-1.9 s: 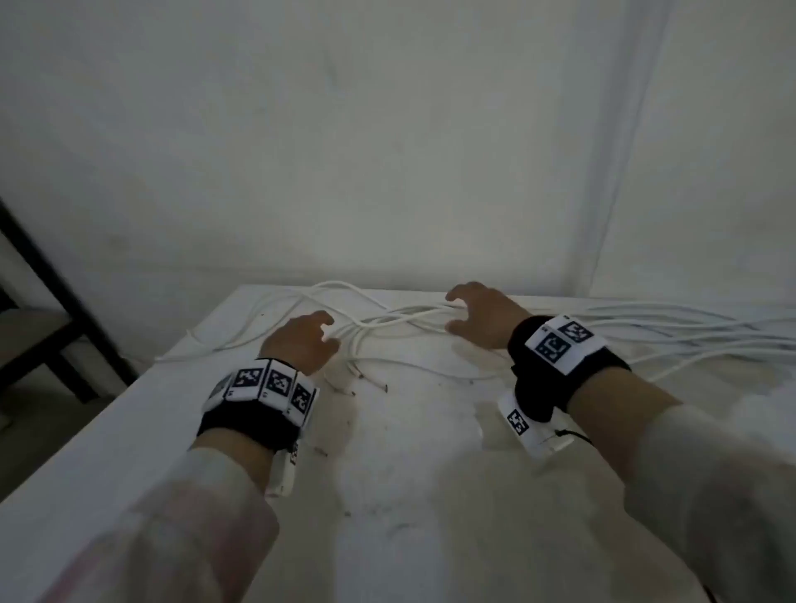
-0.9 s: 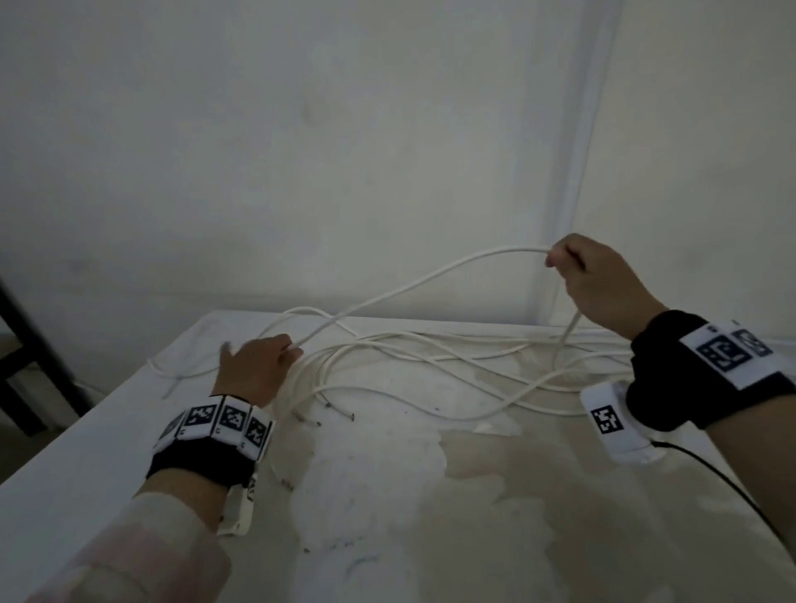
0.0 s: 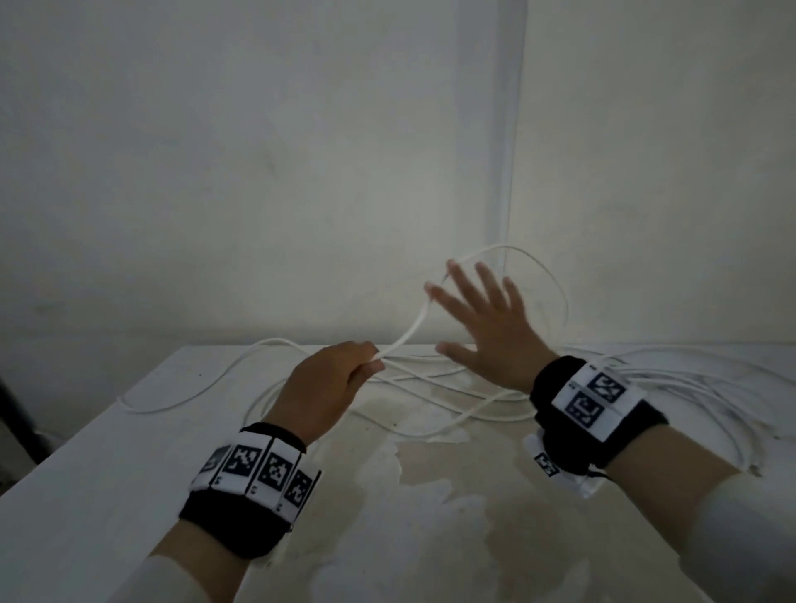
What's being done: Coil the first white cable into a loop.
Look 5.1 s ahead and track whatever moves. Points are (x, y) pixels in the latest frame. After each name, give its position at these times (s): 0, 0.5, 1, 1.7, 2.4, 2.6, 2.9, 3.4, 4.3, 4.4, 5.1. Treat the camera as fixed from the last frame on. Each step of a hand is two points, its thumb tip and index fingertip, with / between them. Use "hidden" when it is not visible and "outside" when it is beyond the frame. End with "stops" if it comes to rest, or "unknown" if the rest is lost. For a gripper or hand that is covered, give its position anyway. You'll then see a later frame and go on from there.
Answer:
white cable: (500, 246) (452, 321) (456, 350) (384, 380) (419, 398) (434, 395) (443, 410) (423, 385) (428, 394) (429, 397) (414, 404)
left hand: (379, 361)/(376, 362) (336, 389)/(338, 398) (298, 383)/(306, 390) (345, 355)/(352, 360) (405, 396)/(428, 396) (429, 398)/(428, 395) (434, 397)/(421, 413) (407, 391)/(410, 385) (421, 399)/(420, 394) (426, 403)/(419, 403) (427, 408)/(419, 406)
right hand: (433, 344)/(434, 276) (492, 309)/(488, 313) (521, 334)/(522, 341) (450, 418)/(446, 429) (421, 391)/(431, 394) (419, 384)/(447, 379) (424, 389)/(440, 382) (440, 377)/(434, 374) (438, 381)/(451, 410) (441, 383)/(441, 407) (415, 395)/(401, 390)

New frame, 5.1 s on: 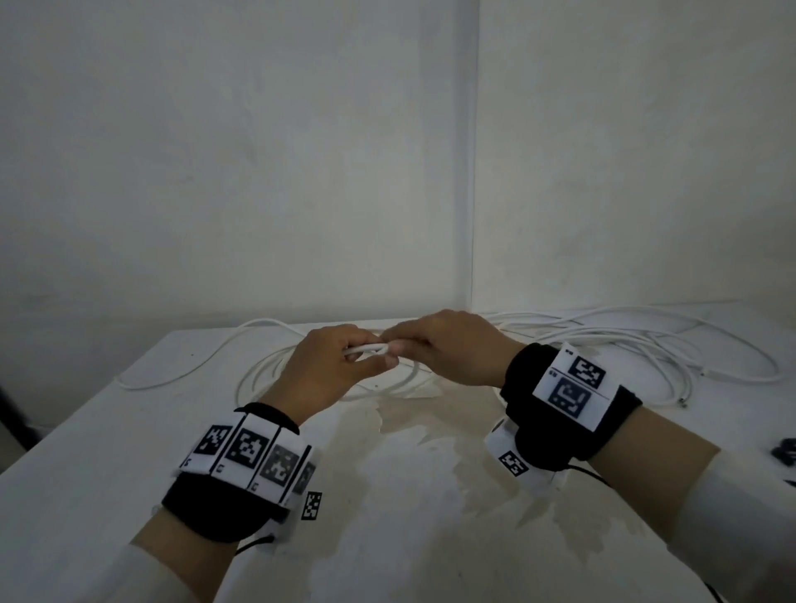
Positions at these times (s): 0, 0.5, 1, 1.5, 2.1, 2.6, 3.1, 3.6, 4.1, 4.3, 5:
white cable: (386, 351) (408, 354) (406, 351) (406, 343) (424, 331) (416, 327) (429, 325) (426, 324) (433, 322) (430, 320) (421, 319)
left hand: (397, 353)/(391, 353) (396, 356)/(393, 357) (402, 358)/(395, 366) (417, 344)/(407, 347) (404, 364)/(399, 361) (381, 348)/(382, 350) (391, 332)/(410, 351) (384, 331)/(413, 357) (407, 348)/(414, 373) (401, 333)/(405, 361) (397, 325)/(390, 357)
right hand: (385, 341)/(375, 341) (417, 329)/(407, 333) (413, 331)/(408, 343) (408, 334)/(409, 352) (439, 317)/(441, 338) (429, 317)/(433, 343) (448, 320)/(452, 342) (439, 317)/(444, 340) (446, 316)/(449, 336) (448, 317)/(447, 336) (439, 314)/(453, 331)

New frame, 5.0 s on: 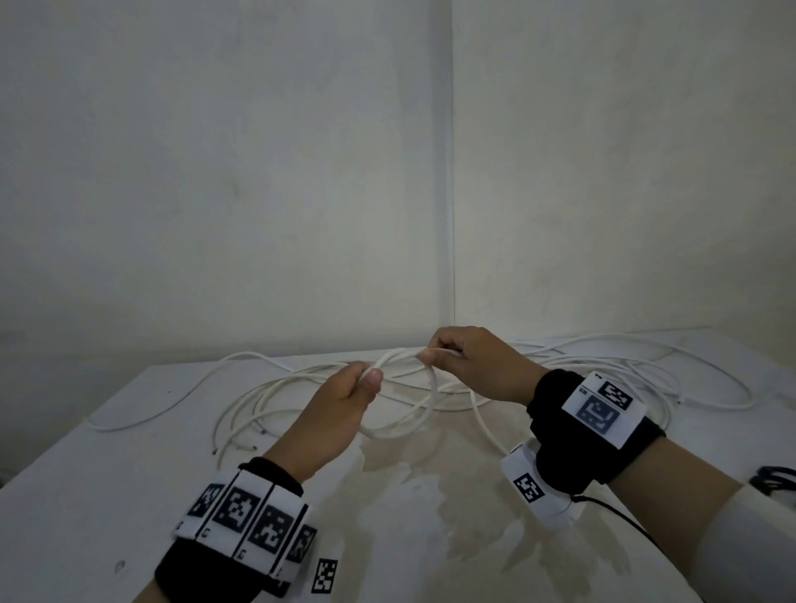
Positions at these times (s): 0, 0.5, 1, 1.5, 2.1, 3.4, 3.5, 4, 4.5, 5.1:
white cable: (400, 356) (325, 342) (327, 348) (365, 357) (400, 396) (418, 389) (407, 379) (334, 341) (335, 343) (418, 344)
left hand: (376, 362)/(369, 396) (269, 342)/(273, 368) (295, 340)/(290, 369) (353, 365)/(364, 385) (360, 348)/(367, 389) (362, 348)/(366, 379) (345, 344)/(352, 374) (251, 314)/(261, 337) (287, 318)/(298, 343) (399, 363)/(412, 381)
right hand: (419, 350)/(433, 367) (469, 322)/(465, 314) (392, 437)/(386, 421) (351, 402)/(361, 389) (382, 352)/(371, 365) (400, 335)/(400, 360) (419, 334)/(406, 353) (450, 345)/(438, 346) (409, 416)/(419, 418) (381, 392)/(395, 380)

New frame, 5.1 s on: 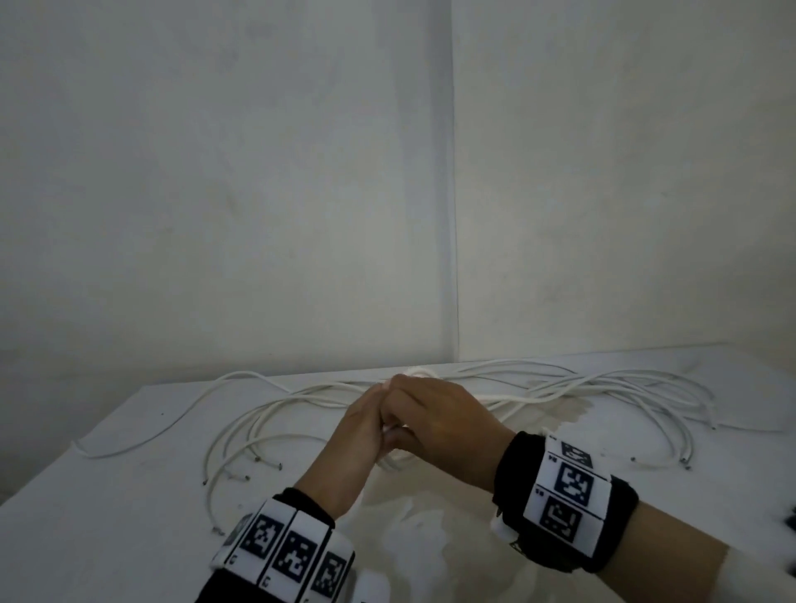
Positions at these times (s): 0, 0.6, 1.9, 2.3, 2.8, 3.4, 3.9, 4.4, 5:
white cable: (417, 373) (444, 439) (323, 369) (388, 377) (433, 456) (348, 359) (321, 346) (371, 369) (373, 382)
left hand: (397, 392)/(411, 414) (392, 389)/(380, 423) (271, 342)/(271, 378) (354, 378)/(374, 411) (377, 372)/(399, 432) (235, 318)/(255, 354) (208, 319)/(235, 347) (339, 355)/(357, 392) (296, 340)/(318, 375)
right hand: (377, 427)/(391, 414) (413, 365)/(408, 366) (382, 446)/(388, 447) (355, 455)/(365, 444) (385, 390)/(394, 392) (440, 350)/(422, 343) (407, 424)/(394, 412) (349, 444)/(368, 441) (372, 454)/(365, 446)

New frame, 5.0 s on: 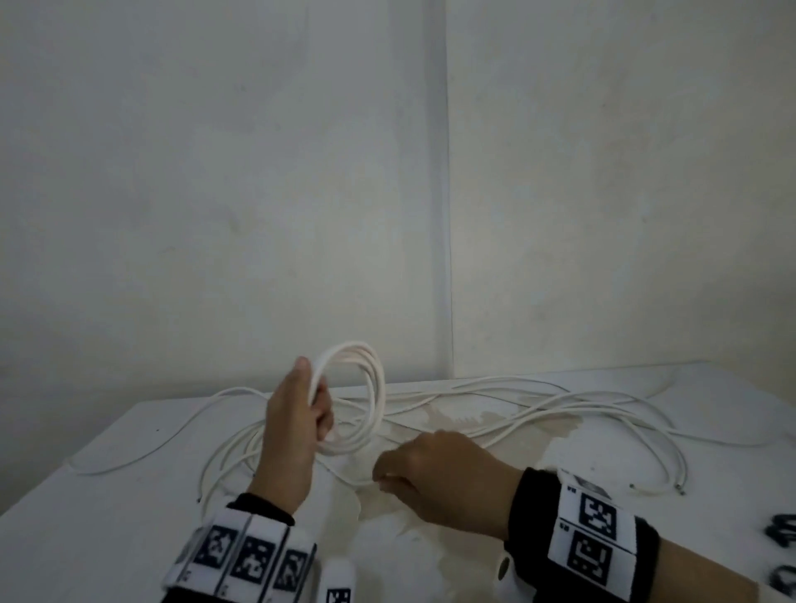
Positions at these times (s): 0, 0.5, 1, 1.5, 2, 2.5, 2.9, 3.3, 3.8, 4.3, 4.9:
white cable: (376, 395) (374, 423) (346, 376) (348, 379) (336, 372) (372, 394) (406, 453) (431, 459) (445, 457) (414, 436) (427, 442)
left hand: (303, 355)/(324, 388) (304, 376)/(325, 421) (259, 342)/(286, 372) (271, 348)/(302, 370) (249, 339)/(281, 362) (344, 396)/(360, 410) (364, 398)/(375, 443) (363, 385)/(378, 432) (388, 398)/(373, 439) (336, 385)/(343, 423) (348, 383)/(358, 424)
right hand: (374, 466)/(366, 458) (459, 353)/(457, 364) (418, 404)/(406, 388) (394, 460)/(372, 432) (411, 465)/(399, 448) (364, 443)/(369, 434) (375, 396)/(387, 393) (384, 372)/(406, 431) (389, 374)/(419, 411) (424, 399)/(426, 409) (402, 408)/(394, 415)

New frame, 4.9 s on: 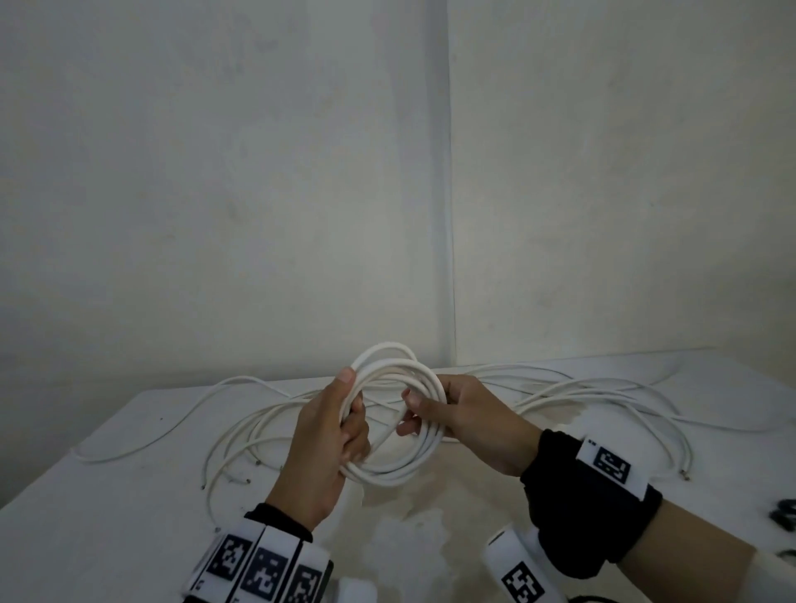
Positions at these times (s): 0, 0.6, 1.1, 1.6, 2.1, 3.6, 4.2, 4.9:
white cable: (429, 429) (425, 437) (413, 413) (427, 406) (443, 439) (462, 478) (493, 483) (576, 497)
left hand: (349, 370)/(359, 411) (341, 374)/(354, 413) (317, 359)/(339, 400) (342, 367)/(362, 408) (348, 407)/(388, 430) (382, 378)/(399, 432) (445, 410)/(454, 444) (519, 405)/(512, 435)
right hand: (404, 395)/(396, 402) (397, 411)/(393, 408) (412, 452)/(418, 398) (401, 406)/(397, 390) (416, 389)/(418, 396) (440, 368)/(442, 418) (459, 375)/(445, 410) (533, 388)/(525, 405)

